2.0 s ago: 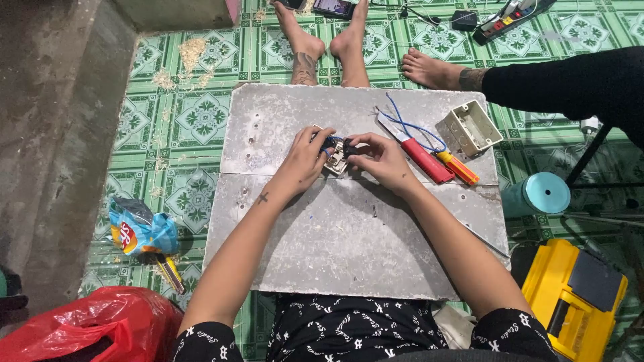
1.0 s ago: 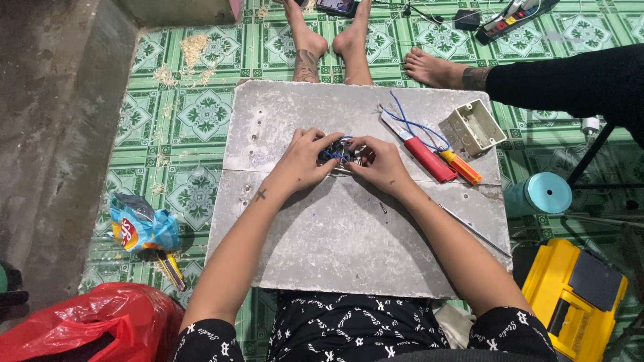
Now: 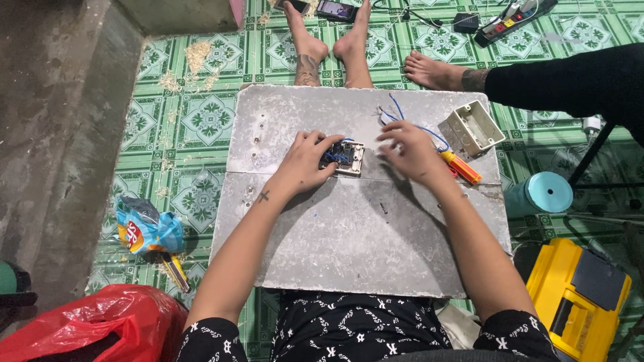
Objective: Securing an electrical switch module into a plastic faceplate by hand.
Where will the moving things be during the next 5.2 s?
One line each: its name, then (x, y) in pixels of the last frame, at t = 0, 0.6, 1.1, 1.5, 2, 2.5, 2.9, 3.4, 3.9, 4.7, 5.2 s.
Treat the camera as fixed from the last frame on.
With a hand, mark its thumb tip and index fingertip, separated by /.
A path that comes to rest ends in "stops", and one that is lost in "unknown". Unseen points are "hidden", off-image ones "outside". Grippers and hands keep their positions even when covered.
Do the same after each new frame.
long dark screw: (383, 208) (383, 208) (382, 206) (387, 189) (389, 185) (389, 185) (389, 185) (389, 185) hidden hidden hidden
left hand: (334, 166)/(339, 138) (333, 167)/(338, 140) (332, 167)/(338, 139) (332, 167)/(338, 139) (333, 166)/(338, 140) (333, 168)/(338, 140) (333, 167)/(339, 140) (336, 169)/(341, 141) (336, 171)/(340, 135) (361, 169)/(363, 163) (363, 171)/(362, 163)
right hand: (383, 149)/(380, 141) (400, 194)/(395, 189) (383, 218)/(383, 208) (394, 190)/(393, 187) (416, 164)/(411, 159) (413, 164)/(411, 160) (400, 165)/(400, 157) (393, 161)/(395, 156) (383, 167)/(386, 163) (369, 165)/(365, 168) (368, 166)/(365, 172)

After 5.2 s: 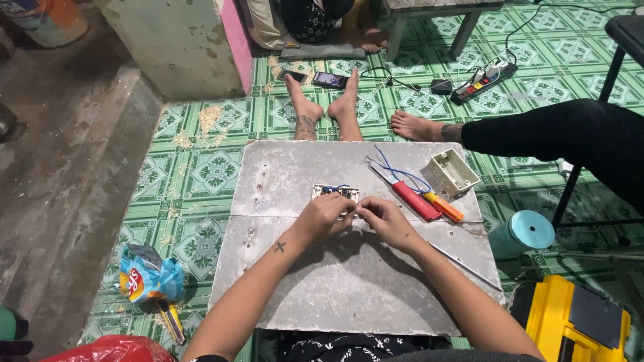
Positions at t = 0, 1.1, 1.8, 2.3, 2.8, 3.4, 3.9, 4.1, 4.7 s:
white faceplate with black switch modules and blue wires: (336, 194) (336, 194) (336, 194) (335, 207) (336, 203) (339, 207) stops
left hand: (354, 214)/(353, 207) (355, 215)/(355, 209) (356, 216)/(352, 207) (335, 210)/(332, 184) (341, 216)/(337, 172) (342, 219)/(345, 180) (343, 221)/(348, 187) stops

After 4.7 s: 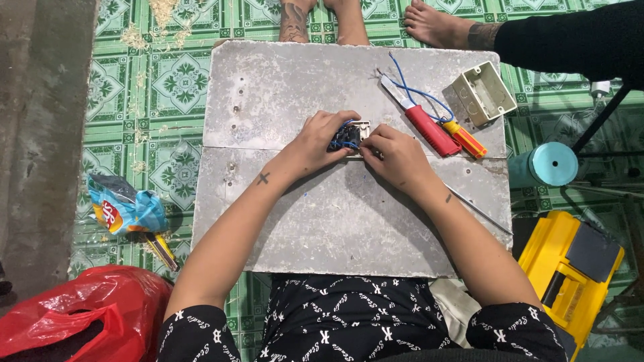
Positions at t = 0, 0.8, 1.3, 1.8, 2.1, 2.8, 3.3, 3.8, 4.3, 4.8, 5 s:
white faceplate with black switch modules and blue wires: (348, 138) (350, 140) (351, 140) (352, 140) (351, 140) (351, 140) (351, 142) (361, 138) (361, 138) (354, 143) (353, 143)
long dark screw: hidden (390, 158) (390, 159) (401, 160) (368, 177) stops
left hand: (349, 152)/(359, 114) (350, 153)/(357, 124) (351, 153)/(358, 125) (352, 153)/(357, 127) (351, 152)/(356, 127) (352, 153)/(356, 129) (360, 150)/(366, 129) (364, 149)/(368, 146) (365, 148)/(366, 144) (355, 144)/(362, 123) (351, 154)/(363, 123)
right hand: (366, 150)/(367, 145) (406, 146)/(400, 139) (402, 159)/(393, 153) (407, 160)/(400, 155) (410, 156)/(403, 150) (402, 160)/(402, 154) (382, 153)/(381, 150) (373, 151)/(372, 152) (370, 153)/(370, 151) (379, 145)/(379, 142) (370, 154)/(371, 147)

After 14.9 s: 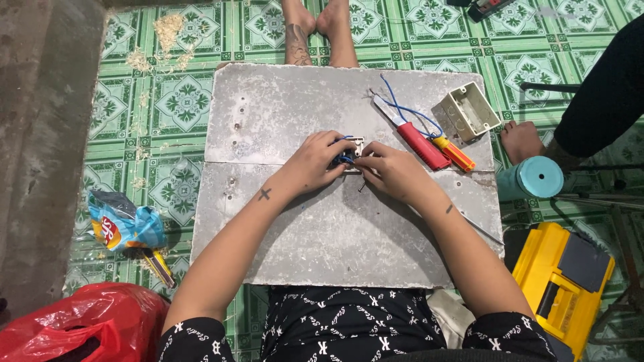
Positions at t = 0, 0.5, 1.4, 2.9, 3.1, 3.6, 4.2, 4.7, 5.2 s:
right hand: (366, 172)/(360, 165) (369, 173)/(362, 164) (362, 175)/(364, 170) (413, 155)/(408, 146) (412, 154)/(409, 146) (402, 156)/(401, 152) (401, 152)/(404, 150) (396, 157)/(400, 154) (394, 166)/(394, 161)

